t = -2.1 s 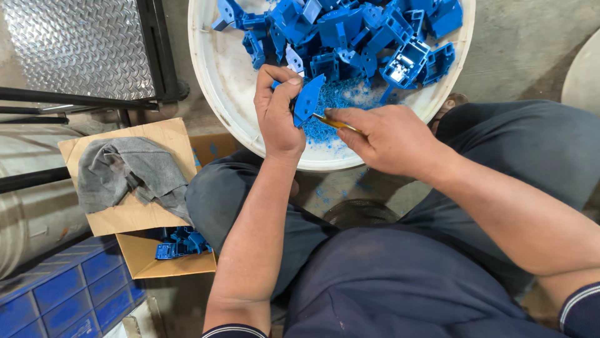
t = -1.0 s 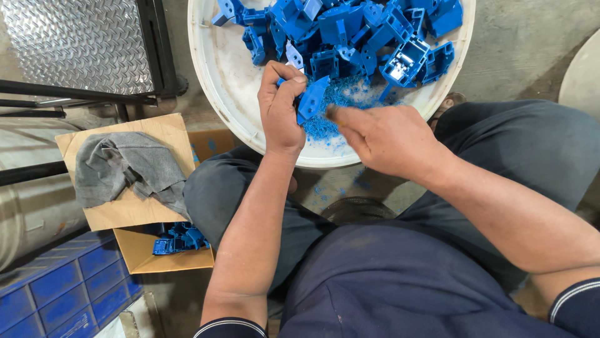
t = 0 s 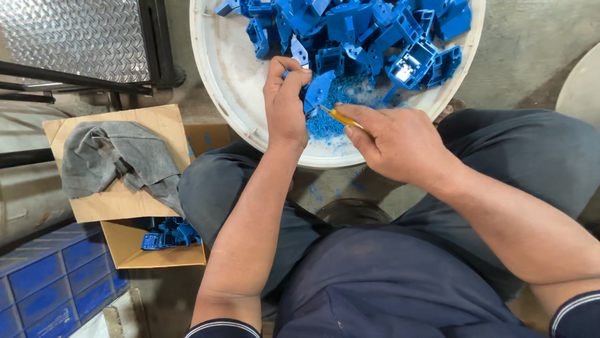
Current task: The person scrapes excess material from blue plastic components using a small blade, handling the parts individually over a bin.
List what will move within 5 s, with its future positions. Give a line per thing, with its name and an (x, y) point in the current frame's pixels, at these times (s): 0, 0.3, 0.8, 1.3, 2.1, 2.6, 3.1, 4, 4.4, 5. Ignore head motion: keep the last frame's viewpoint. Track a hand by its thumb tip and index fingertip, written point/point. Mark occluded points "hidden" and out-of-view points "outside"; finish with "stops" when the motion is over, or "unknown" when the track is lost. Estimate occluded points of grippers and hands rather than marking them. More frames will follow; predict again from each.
yellow utility knife: (348, 121) (354, 108) (350, 111) (343, 123) (353, 109) (347, 115) (352, 114) (347, 113) (347, 120) (349, 121)
left hand: (304, 74)/(299, 74) (313, 71)/(305, 57) (309, 68)/(304, 79) (311, 73)/(305, 85) (307, 68)/(304, 86) stops
right hand: (348, 129)/(338, 106) (354, 118)/(348, 94) (355, 117)/(347, 105) (345, 128)/(335, 118) (353, 117)/(350, 103) (346, 122)/(341, 105) (350, 121)/(346, 106) (351, 120)/(345, 106) (349, 122)/(337, 113) (349, 121)/(337, 114)

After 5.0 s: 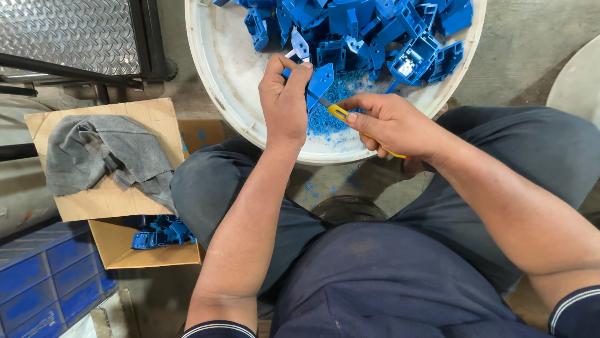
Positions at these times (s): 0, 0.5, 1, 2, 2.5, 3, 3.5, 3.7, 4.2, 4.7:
blue plastic housing: (314, 84) (314, 82) (318, 94) (307, 95) (321, 112) (320, 112) (320, 109) (320, 102) stops
yellow utility knife: (348, 118) (349, 111) (375, 85) (358, 86) (348, 119) (345, 119) (344, 118) (346, 109) (348, 106) (350, 100)
left hand: (304, 64)/(299, 81) (303, 61)/(298, 81) (308, 68)/(308, 78) (338, 122)/(316, 80) (339, 142)/(336, 100) (336, 141)/(333, 101) (342, 137)/(335, 98) (349, 124)/(333, 89) (353, 117)/(335, 86) (361, 108)/(332, 83)
right hand: (348, 118)/(335, 111) (351, 122)/(346, 104) (360, 100)/(361, 84) (364, 92)/(354, 79) (349, 127)/(352, 115) (344, 129)/(351, 114) (346, 128)/(348, 111) (350, 115)/(350, 103) (353, 112)/(349, 99) (359, 110)/(351, 92)

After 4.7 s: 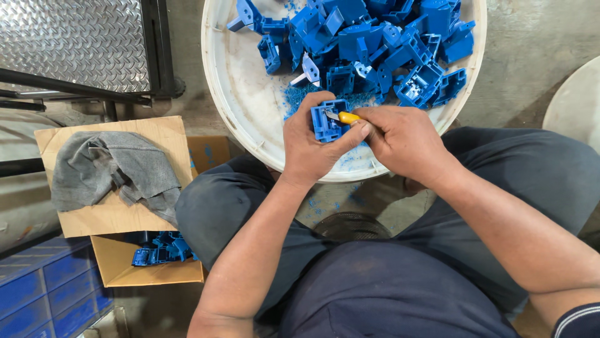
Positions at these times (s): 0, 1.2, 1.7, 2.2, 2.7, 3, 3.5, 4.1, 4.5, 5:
left hand: (364, 128)/(337, 104) (350, 140)/(333, 102) (344, 140)/(334, 105) (350, 137)/(334, 104) (348, 140)/(336, 106) (349, 139)/(336, 105) (345, 137)/(333, 105) stops
right hand: (362, 129)/(355, 112) (354, 130)/(352, 119) (351, 132)/(351, 120) (356, 126)/(354, 119) (354, 132)/(352, 123) (354, 131)/(353, 122) (349, 130)/(351, 117) (358, 122)/(356, 116) (356, 122)/(361, 123) (351, 124)/(352, 116)

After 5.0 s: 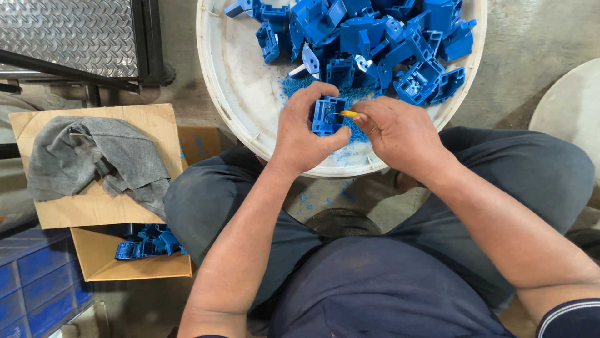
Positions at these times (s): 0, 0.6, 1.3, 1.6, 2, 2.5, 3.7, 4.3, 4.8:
blue plastic housing: (328, 116) (327, 112) (334, 114) (336, 116) (336, 118) (329, 111) (326, 112) (328, 113) (322, 105)
left hand: (346, 127)/(334, 95) (355, 126)/(334, 97) (364, 127)/(337, 95) (364, 126)/(334, 93) (363, 126)/(335, 95) (360, 119)/(337, 93) (356, 128)/(337, 97) (355, 128)/(340, 98) (351, 124)/(332, 89)
right hand: (353, 118)/(354, 110) (357, 118)/(350, 93) (360, 110)/(364, 122) (357, 113)/(365, 121) (359, 119)/(362, 123) (355, 119)/(361, 132) (355, 118)/(359, 118) (355, 120)/(358, 120) (353, 119)/(350, 104)

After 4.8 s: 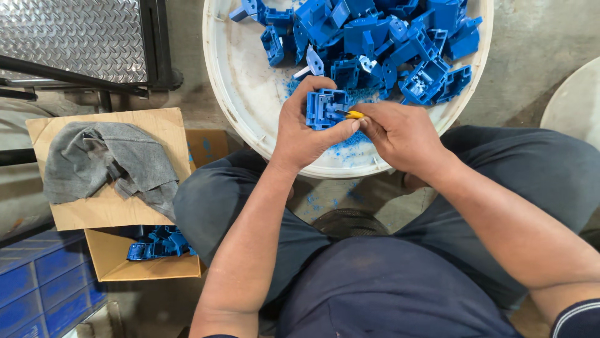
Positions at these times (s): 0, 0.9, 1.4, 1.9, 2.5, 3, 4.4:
blue plastic housing: (326, 108) (328, 112) (331, 116) (338, 126) (332, 123) stops
yellow utility knife: (358, 115) (355, 117) (356, 119) (356, 133) (354, 132) (354, 134) (357, 128)
left hand: (356, 127)/(336, 92) (357, 131)/(339, 98) (356, 131)/(341, 100) (353, 145)/(348, 110) (351, 145)/(346, 111) (349, 148)/(346, 114) (354, 141)/(343, 106)
right hand: (357, 121)/(354, 107) (359, 123)/(355, 106) (360, 122)/(357, 117) (361, 136)/(364, 141) (358, 141)/(354, 126) (356, 144)/(356, 125) (358, 135)/(356, 124)

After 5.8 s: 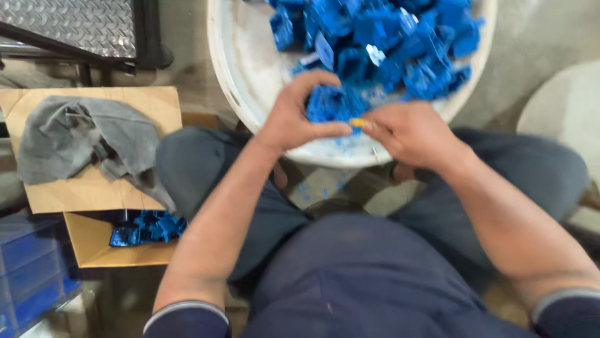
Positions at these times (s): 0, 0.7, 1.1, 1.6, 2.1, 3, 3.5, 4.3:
blue plastic housing: (325, 103) (330, 150) (346, 155) (347, 157) (344, 158) (341, 154) (342, 158) (344, 162)
yellow utility knife: (360, 123) (398, 150) (378, 159) (369, 156) (361, 159) (369, 156) (363, 157) (359, 167)
left hand: (349, 130)/(337, 83) (358, 176)/(335, 129) (373, 182)/(354, 136) (372, 182)/(357, 138) (364, 181)/(354, 142) (362, 185)/(351, 138) (365, 187)/(351, 144) (360, 188)/(356, 152)
right hand: (363, 129)/(361, 124) (406, 157)/(396, 147) (380, 165)/(379, 154) (370, 160)/(371, 153) (366, 163)/(363, 159) (370, 160)/(370, 152) (365, 159)/(367, 154) (363, 173)/(366, 164)

